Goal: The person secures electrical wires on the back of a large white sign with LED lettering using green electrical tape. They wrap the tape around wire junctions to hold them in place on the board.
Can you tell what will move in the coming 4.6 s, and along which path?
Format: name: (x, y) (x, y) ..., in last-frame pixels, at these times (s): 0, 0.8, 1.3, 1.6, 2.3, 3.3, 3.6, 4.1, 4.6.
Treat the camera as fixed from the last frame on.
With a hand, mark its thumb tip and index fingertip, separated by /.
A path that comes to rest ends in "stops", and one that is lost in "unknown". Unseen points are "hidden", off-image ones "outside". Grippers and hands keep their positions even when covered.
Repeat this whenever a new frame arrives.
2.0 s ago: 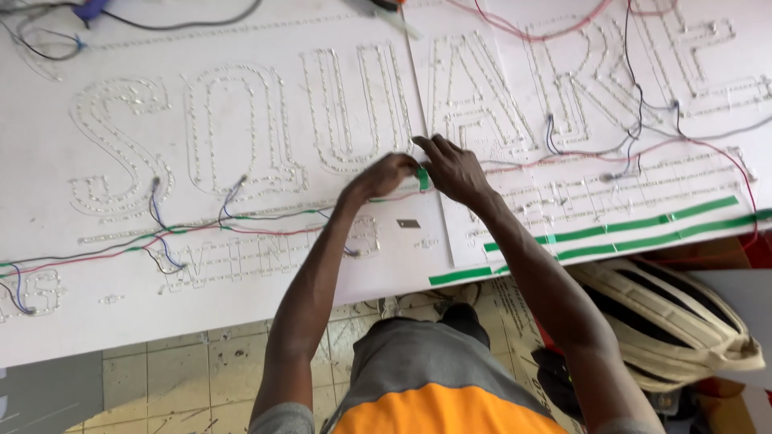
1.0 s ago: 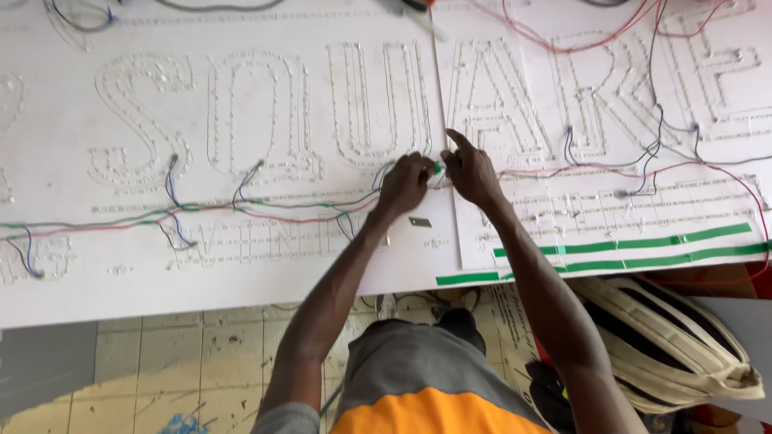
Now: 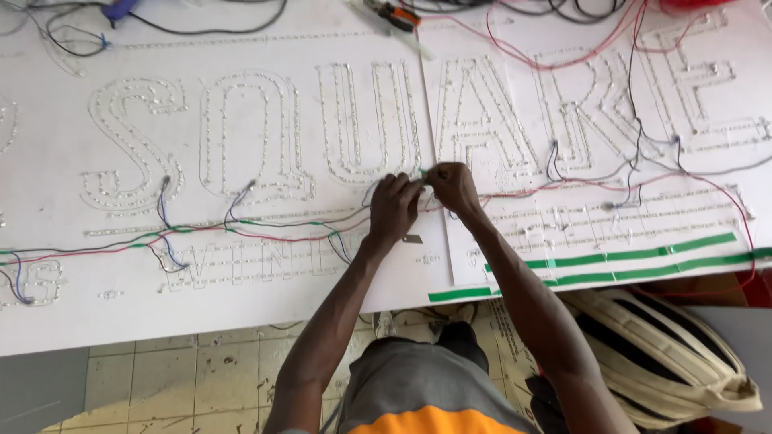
short green tape piece: (423, 177) (422, 177) (422, 190) (425, 193) (423, 182) (427, 189) (428, 191) hidden hidden
red and black wires: (421, 186) (420, 187) (425, 198) (425, 198) (423, 189) (427, 197) (425, 197) (421, 194) (426, 207)
left hand: (422, 190)/(422, 185) (414, 190)/(417, 197) (418, 193)/(421, 192) (416, 196)/(420, 190) (423, 175)/(421, 185) (423, 183)/(425, 186) (422, 187)/(427, 187) (415, 198)/(428, 172) (419, 202)/(424, 203)
right hand: (426, 173)/(427, 186) (431, 182)/(425, 179) (432, 178)/(435, 164) (431, 191)/(429, 191) (427, 190)/(432, 172) (434, 195)/(431, 194) (430, 198)/(426, 190) (429, 193)/(428, 193) (434, 201)/(431, 210)

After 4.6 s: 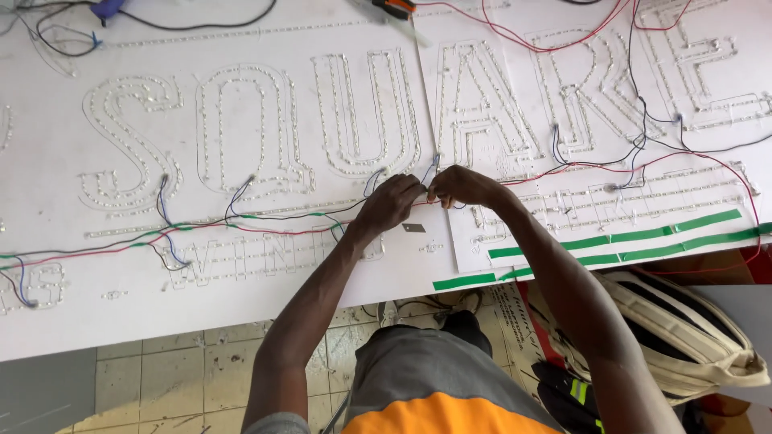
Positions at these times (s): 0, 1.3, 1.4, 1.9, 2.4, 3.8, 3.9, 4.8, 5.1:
long green tape piece: (464, 281) (464, 281) (464, 281) (464, 281) (464, 281) (442, 291) (443, 293) (491, 289) (495, 269)
left hand: (418, 193)/(423, 194) (415, 196)/(410, 182) (410, 191)/(403, 173) (407, 268)/(410, 258) (424, 250)/(424, 249) (412, 279)/(418, 256) (413, 279)/(418, 257) (417, 283)/(424, 267) (467, 260)/(466, 234)
right hand: (434, 191)/(431, 201) (468, 181)/(472, 179) (498, 181)/(515, 196) (437, 277)/(428, 275) (436, 276)/(429, 277) (433, 277)/(435, 280) (434, 277)/(436, 279) (469, 265)/(469, 267) (486, 249)/(483, 222)

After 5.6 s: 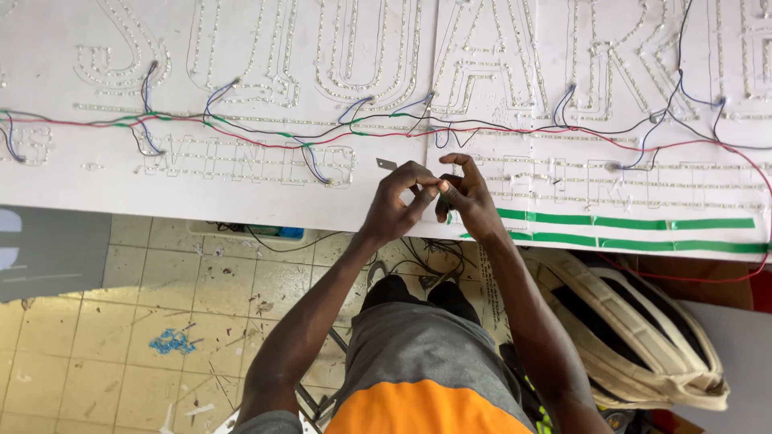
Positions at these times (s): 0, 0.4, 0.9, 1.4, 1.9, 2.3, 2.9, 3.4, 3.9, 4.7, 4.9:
long green tape piece: (449, 212) (451, 184) (428, 161) (422, 168) (416, 140) (417, 134) (416, 134) (414, 125) (403, 120) stops
red and black wires: (404, 129) (404, 129) (404, 129) (407, 125) (410, 117) (410, 117) (408, 116) (413, 109) (407, 109) (401, 104) (400, 104)
left hand: (436, 188)/(442, 182) (441, 177)/(442, 176) (394, 150)/(403, 138) (401, 126)/(407, 128) (407, 120)/(410, 114) (408, 118)/(410, 108) (404, 119)/(413, 111) (403, 104)/(411, 106) (404, 108)/(410, 109) (396, 102)/(401, 104) (396, 105)/(403, 106)
right hand: (442, 184)/(443, 160) (441, 192)/(446, 169) (431, 150)/(428, 151) (422, 151)/(422, 156) (415, 119)/(415, 122) (413, 117)/(413, 121) (411, 119)/(412, 123) (422, 129)/(426, 117) (407, 112)/(403, 113) (417, 109)/(413, 105) (410, 114)/(407, 109)

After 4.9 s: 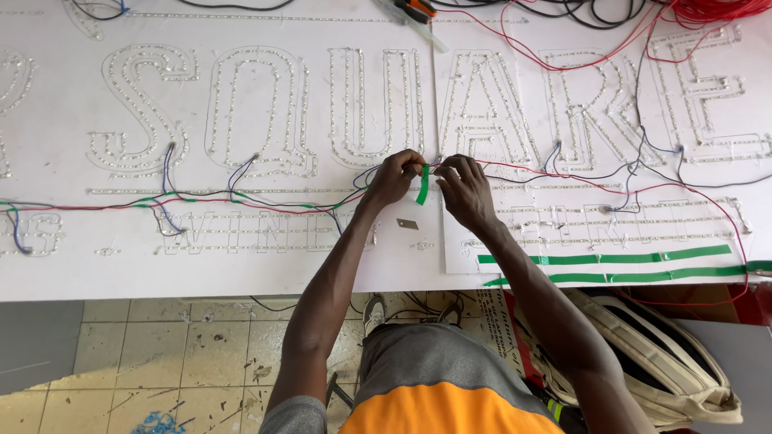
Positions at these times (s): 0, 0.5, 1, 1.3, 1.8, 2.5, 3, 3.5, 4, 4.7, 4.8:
long green tape piece: (423, 184) (426, 188) (430, 174) (433, 177) (431, 184) (433, 187) (432, 182) (434, 163) (440, 161) (436, 186) (436, 187)
left hand: (418, 166)/(424, 167) (421, 167)/(427, 168) (420, 165)/(426, 167) (421, 167)/(426, 167) (420, 164)/(426, 164) (420, 166)/(428, 167) (420, 168)/(428, 171) (425, 172)/(427, 171) (431, 181)/(437, 181) stops
right hand: (437, 175)/(436, 172) (435, 177)/(435, 183) (440, 182)/(434, 170) (433, 183)/(440, 175) (439, 189)/(450, 177) (452, 176)/(447, 170) (434, 170)/(424, 170) (441, 158)/(431, 159) (440, 159)/(438, 172) (455, 186)/(438, 149) (449, 177)/(435, 148)

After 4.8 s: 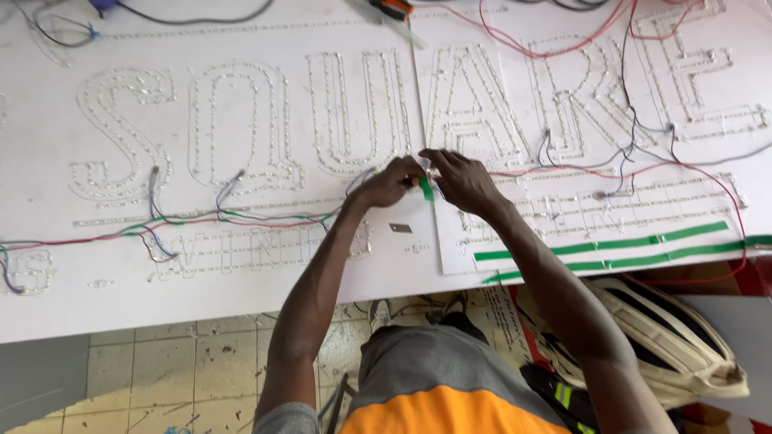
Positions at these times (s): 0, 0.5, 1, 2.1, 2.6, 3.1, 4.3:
long green tape piece: (427, 188) (430, 170) (434, 170) (426, 184) (430, 183) (432, 177) (433, 168)
right hand: (438, 179)/(422, 151) (441, 164)/(438, 166) (443, 162)/(445, 150) (434, 178)/(428, 177) (435, 177)/(428, 181) (435, 164)/(432, 166) (439, 167)/(432, 168)

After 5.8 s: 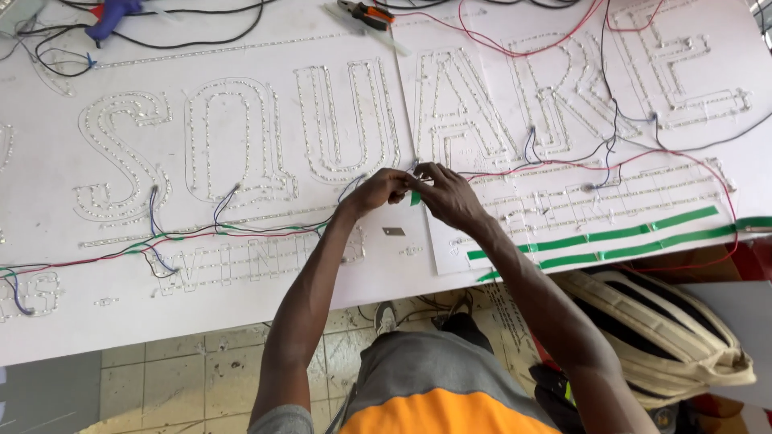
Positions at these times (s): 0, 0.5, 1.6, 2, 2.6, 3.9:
long green tape piece: (416, 197) (419, 182) (425, 193) (416, 179) (423, 199) (419, 195)
left hand: (411, 184)/(415, 190) (408, 193)/(412, 198) (420, 193)/(430, 185) (416, 174)/(421, 177) (411, 192)/(423, 181) (405, 192)/(416, 186)
right hand: (420, 191)/(410, 186) (426, 172)/(421, 176) (436, 185)/(429, 191) (431, 188)/(420, 187) (429, 193)/(427, 200) (421, 193)/(422, 193)

